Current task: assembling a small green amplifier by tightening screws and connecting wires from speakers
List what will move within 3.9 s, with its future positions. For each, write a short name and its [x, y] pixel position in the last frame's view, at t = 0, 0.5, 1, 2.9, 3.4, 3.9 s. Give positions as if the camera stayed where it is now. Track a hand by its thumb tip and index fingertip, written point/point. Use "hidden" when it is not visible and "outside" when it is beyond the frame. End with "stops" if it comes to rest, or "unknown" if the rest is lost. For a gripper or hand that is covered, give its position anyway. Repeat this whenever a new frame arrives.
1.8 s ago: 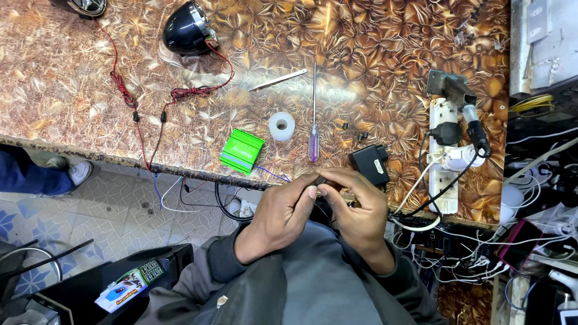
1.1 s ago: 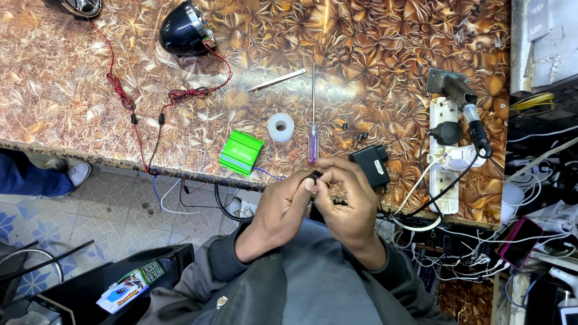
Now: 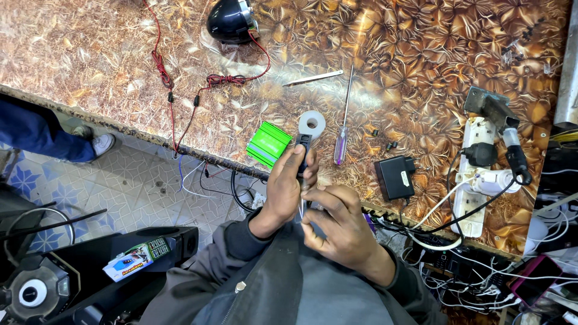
left hand: [302, 147]/[309, 166] [305, 149]/[308, 155] [289, 148]/[323, 138] [111, 240]/[117, 265] [101, 259]/[112, 280] [104, 249]/[115, 268]
right hand: [305, 217]/[309, 218] [306, 211]/[311, 207] [290, 184]/[290, 178] unknown

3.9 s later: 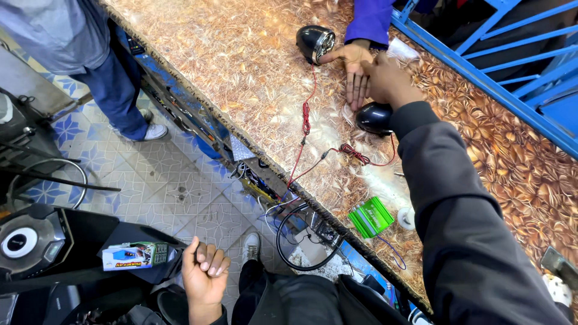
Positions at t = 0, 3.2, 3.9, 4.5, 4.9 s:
purple-handled screwdriver: [440, 225] [440, 225] [443, 223] outside [549, 322]
left hand: [196, 239]/[200, 262] [388, 224]/[382, 217] [391, 249]/[383, 217] [379, 228]/[378, 230] [389, 235]/[388, 239]

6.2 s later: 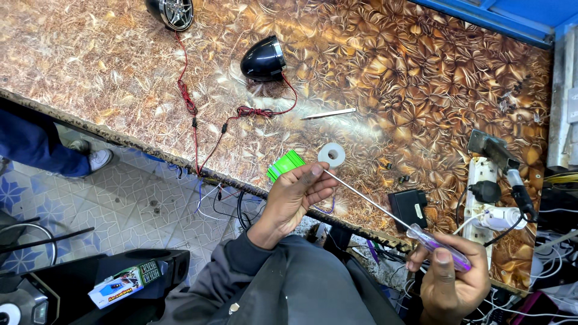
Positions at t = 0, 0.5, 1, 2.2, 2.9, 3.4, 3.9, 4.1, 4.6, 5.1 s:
green amplifier with blue wire: [286, 168] [286, 168] [286, 168] [272, 168] [266, 169] [264, 167] [261, 173] [261, 174] [255, 171] [256, 171]
purple-handled screwdriver: [397, 219] [376, 215] [342, 202] [406, 201] [403, 206] [384, 215] [357, 215] [355, 211] [347, 226] [344, 221]
left hand: [317, 170]/[327, 166] [314, 172]/[319, 168] [309, 183]/[310, 168] [274, 176]/[271, 150] [277, 176]/[266, 142] [283, 177]/[256, 147] [281, 179]/[259, 143] [281, 180]/[262, 147] [268, 168]/[252, 144] [273, 171]/[252, 144]
right hand: [439, 248]/[439, 236] [415, 233]/[402, 232] [381, 219]/[364, 227] [452, 236]/[432, 232] [455, 242]/[439, 229] [426, 237]/[430, 222] [398, 235]/[402, 221] [392, 231]/[397, 218] [386, 244]/[392, 232] [377, 239]/[384, 225]

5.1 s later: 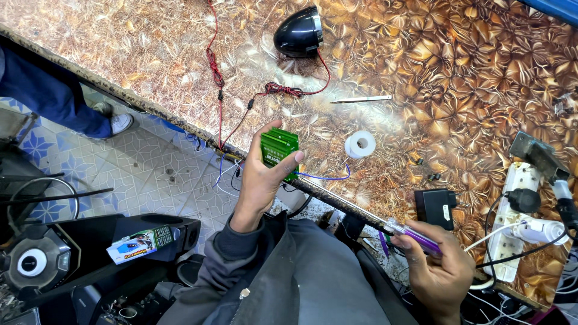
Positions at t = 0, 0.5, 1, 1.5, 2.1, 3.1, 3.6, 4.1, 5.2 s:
green amplifier with blue wire: [280, 152] [281, 148] [278, 149] [275, 150] [293, 147] [305, 154] [321, 171] [315, 158] [316, 158]
purple-handled screwdriver: [370, 215] [368, 215] [367, 213] [366, 219] [364, 219] [371, 228] [417, 215] [483, 225] [469, 248]
left hand: [300, 154]/[279, 123] [304, 153]/[280, 124] [301, 154]/[277, 125] [300, 155]/[275, 126] [316, 152]/[293, 122] [330, 160]/[306, 128] [331, 172]/[321, 144] [332, 171]/[307, 131] [363, 172]/[379, 179]
right hand: [402, 236]/[410, 223] [407, 244]/[415, 235] [416, 239]/[411, 235] [399, 248]/[412, 234] [378, 239]/[392, 225] [384, 239]/[376, 230] [391, 211]/[374, 201] [466, 185]/[461, 177] [429, 219]/[418, 204]

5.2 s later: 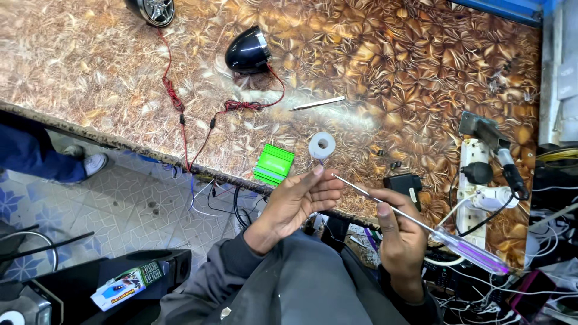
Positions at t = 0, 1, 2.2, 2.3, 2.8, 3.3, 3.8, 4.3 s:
green amplifier with blue wire: [274, 165] [274, 165] [272, 165] [274, 164] [282, 172] [288, 181] [289, 178] [293, 181]
purple-handled screwdriver: [420, 224] [416, 235] [400, 212] [400, 209] [416, 226] [432, 253] [384, 243] [391, 241]
left hand: [318, 171]/[336, 176] [324, 185]/[327, 174] [287, 180]/[266, 147] [296, 184]/[260, 136] [286, 172]/[277, 141] [307, 185]/[289, 148] [308, 186]/[290, 153] [314, 186]/[293, 151]
right hand: [381, 204]/[372, 192] [375, 214]/[363, 201] [369, 204]/[366, 198] [368, 202]/[365, 198] [374, 207]/[373, 201] [385, 225]/[385, 217] [341, 216]/[335, 207] [340, 208]/[339, 201]

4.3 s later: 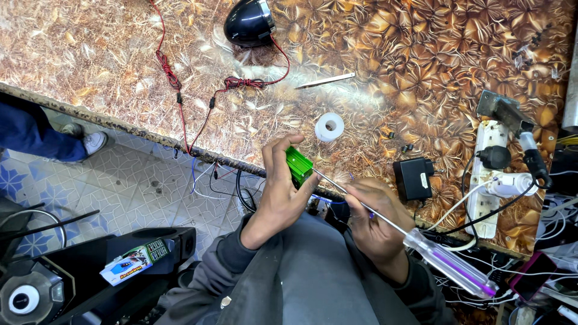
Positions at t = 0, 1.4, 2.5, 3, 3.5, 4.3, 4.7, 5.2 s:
green amplifier with blue wire: [299, 166] [244, 162] [261, 158] [267, 159] [265, 161] [295, 177] [274, 181] [290, 187]
purple-handled screwdriver: [404, 233] [346, 207] [353, 209] [360, 213] [359, 210] [456, 194] [478, 167] [456, 192]
left hand: [321, 171]/[299, 133] [260, 168]/[252, 153] [273, 165]/[268, 150] [279, 167]/[271, 152] [278, 168]/[272, 153] [310, 179]/[295, 150] [272, 164]/[290, 154] [280, 170]/[330, 160]
right hand: [349, 196]/[349, 189] [374, 225]/[357, 208] [362, 213]/[356, 222] [373, 213]/[372, 251] [365, 221]/[368, 206] [427, 174]/[410, 166] [459, 140]/[449, 130] [437, 176]/[410, 160]

